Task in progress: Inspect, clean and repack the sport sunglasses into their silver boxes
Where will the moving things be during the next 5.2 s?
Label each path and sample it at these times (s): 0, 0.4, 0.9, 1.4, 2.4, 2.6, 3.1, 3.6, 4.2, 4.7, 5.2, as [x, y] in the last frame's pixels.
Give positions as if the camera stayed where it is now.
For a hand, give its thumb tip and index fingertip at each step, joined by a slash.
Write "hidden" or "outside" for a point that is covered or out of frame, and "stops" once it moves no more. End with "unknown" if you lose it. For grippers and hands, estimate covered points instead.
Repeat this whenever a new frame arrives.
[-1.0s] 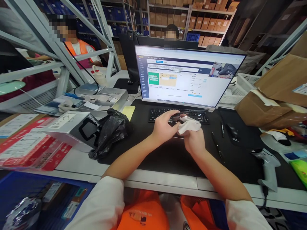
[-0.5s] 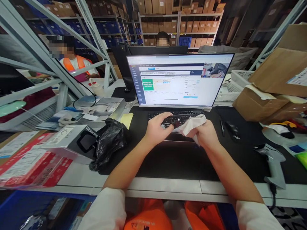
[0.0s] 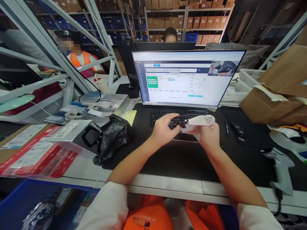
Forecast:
black sport sunglasses: [181, 121] [180, 120] [181, 121] [177, 116] [183, 121] [176, 114] [164, 122] [175, 124] [176, 122] [173, 123] [183, 134]
light grey cleaning cloth: [200, 123] [198, 125] [199, 125] [209, 120] [189, 133] [206, 123] [230, 127] [242, 129] [236, 109] [188, 125] [194, 129]
left hand: [176, 123]/[179, 115] [175, 123]/[178, 114] [175, 123]/[178, 115] [170, 118]/[172, 110] [179, 125]/[181, 118] [173, 116]/[170, 107] [173, 120]/[182, 111] [179, 127]/[181, 114] [180, 128]/[182, 114] [178, 127]/[171, 116] [189, 137]/[187, 127]
right hand: [197, 121]/[196, 123] [196, 121]/[194, 124] [195, 121]/[196, 121] [207, 117]/[204, 116] [188, 124]/[185, 120] [213, 109]/[205, 109] unknown

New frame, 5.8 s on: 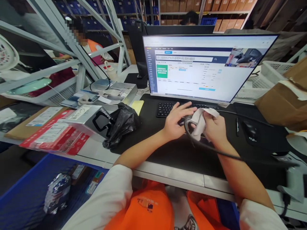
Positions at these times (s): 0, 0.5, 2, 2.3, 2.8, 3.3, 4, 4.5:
black sport sunglasses: [189, 123] [158, 97] [192, 114] [195, 119] [194, 119] [178, 101] [167, 104] [178, 105]
light grey cleaning cloth: [201, 121] hidden [269, 138] stops
small white temple sleeve: hidden [170, 121] [198, 113] [201, 109] [203, 114] [221, 119] [229, 119] [226, 117]
left hand: [196, 127]/[193, 114] [165, 97]/[160, 84] [183, 107]/[191, 107] [185, 109]/[194, 109] [186, 110]/[194, 113] [175, 103]/[180, 98] [173, 103]/[170, 95] [175, 106]/[173, 94]

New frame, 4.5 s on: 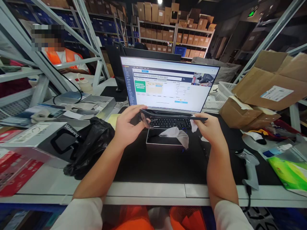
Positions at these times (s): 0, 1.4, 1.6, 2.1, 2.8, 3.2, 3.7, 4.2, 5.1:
black sport sunglasses: [153, 118] [159, 140] [158, 139] [152, 119] [162, 116] [160, 115] [153, 111] [162, 119] [164, 126]
small white temple sleeve: [194, 125] [195, 134] [196, 140] [206, 117] [167, 118] [162, 114] [157, 111] [166, 123] [166, 127]
white protective wrapping bag: [170, 132] [170, 132] [170, 132] [170, 132] [170, 132] [170, 132] [179, 127] [215, 141] [175, 142]
left hand: [150, 119]/[147, 108] [158, 133]/[159, 121] [159, 135]/[160, 120] [157, 124]/[159, 115] [162, 123]/[160, 116] [160, 120]/[156, 115] [154, 118]/[151, 113] [160, 127]/[159, 116] [164, 133]/[165, 123]
right hand: [194, 118]/[191, 118] [188, 124]/[188, 130] [186, 128]/[190, 135] [174, 122]/[176, 125] [207, 113]/[205, 101] [178, 126]/[176, 119] [191, 117]/[188, 121] [216, 133]/[222, 140] [176, 126]/[181, 135]

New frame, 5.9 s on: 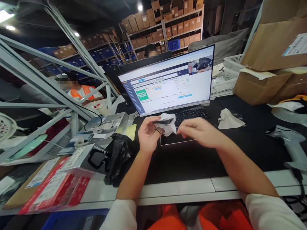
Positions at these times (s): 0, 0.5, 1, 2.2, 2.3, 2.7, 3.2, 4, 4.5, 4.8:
black sport sunglasses: [163, 124] [179, 132] [176, 124] [200, 116] [208, 110] [218, 109] [215, 112] [202, 129] [189, 143] [211, 122]
white protective wrapping bag: [167, 125] [184, 134] [179, 126] [200, 121] [207, 116] [218, 116] [217, 119] [199, 134] [189, 149] [202, 126]
grey pouch with blue drawstring: [196, 134] [196, 134] [196, 134] [196, 134] [197, 134] [185, 130] [186, 129] [178, 126] [178, 146] [179, 143]
left hand: [166, 129]/[159, 121] [179, 138]/[174, 121] [174, 133]/[173, 137] [179, 126]/[181, 125] [191, 130]/[192, 130] [201, 135]/[202, 135] [208, 136]/[203, 130] [166, 116]/[179, 118] [171, 135]/[176, 132] [174, 139]/[182, 133]
right hand: [180, 128]/[180, 135] [179, 124]/[185, 129] [183, 114]/[188, 121] [192, 111]/[189, 117] [199, 104]/[199, 110] [207, 103]/[210, 109] [206, 105]/[209, 113] [191, 127]/[188, 124] [178, 144]/[179, 144] [232, 97]/[219, 114]

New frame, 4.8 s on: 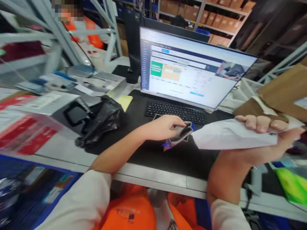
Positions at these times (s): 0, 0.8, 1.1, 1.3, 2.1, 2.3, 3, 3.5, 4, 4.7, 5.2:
black sport sunglasses: [237, 134] [202, 126] [193, 121] [189, 115] hidden hidden hidden hidden hidden hidden hidden
white protective wrapping bag: [230, 135] [204, 126] [195, 121] [191, 115] [189, 122] hidden hidden hidden hidden hidden hidden
grey pouch with blue drawstring: [177, 137] [180, 139] [173, 126] [173, 114] [181, 119] [181, 122] [178, 119] [180, 118] [180, 112] [196, 121] [212, 131]
left hand: [177, 132]/[188, 129] [184, 134]/[195, 119] [175, 126]/[190, 107] [175, 114]/[178, 99] [179, 117]/[179, 106] [186, 129]/[183, 118] [173, 109]/[172, 108] [174, 108]/[166, 108] [171, 109]/[164, 107] [173, 111]/[166, 118] [173, 118]/[164, 124]
right hand: [288, 121]/[255, 131] [220, 121]/[205, 121] [205, 115]/[189, 118] [204, 111]/[189, 110] [183, 119]/[181, 122] [181, 122]/[179, 125] [184, 133]/[183, 120] [180, 129]/[184, 124] [206, 116]/[202, 120] [257, 106]/[248, 111] [276, 108]/[264, 117]

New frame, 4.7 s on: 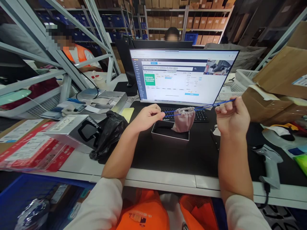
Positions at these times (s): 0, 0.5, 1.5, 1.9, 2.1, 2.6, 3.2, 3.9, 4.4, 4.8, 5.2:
grey pouch with blue drawstring: [184, 119] [198, 125] [188, 116] [189, 123] [167, 134] [158, 143] [204, 117] [212, 112] [211, 111] [204, 125] [213, 148]
black glasses case: [168, 130] [168, 130] [168, 130] [168, 130] [168, 130] [173, 130] [177, 130] [170, 116] [192, 152] [190, 153] [186, 151]
silver box tray: [171, 133] [171, 133] [171, 133] [171, 133] [171, 133] [171, 133] [171, 133] [171, 133] [168, 127] stops
left hand: [165, 114]/[161, 122] [164, 120]/[159, 127] [147, 98]/[139, 112] [134, 93]/[132, 113] [126, 100]/[132, 117] [164, 118]/[167, 129] [173, 131]/[168, 132] [167, 111]/[156, 118] [195, 160]/[186, 159] [179, 153]/[185, 143] [185, 160]/[185, 141]
right hand: [237, 96]/[232, 102] [256, 94]/[251, 104] [254, 96]/[244, 99] [246, 96]/[238, 101] [215, 99]/[210, 105] [157, 140]/[158, 133] [223, 103]/[225, 113] [237, 100]/[236, 109] [237, 98]/[235, 109] [230, 112]/[228, 124] [237, 144]/[231, 149]

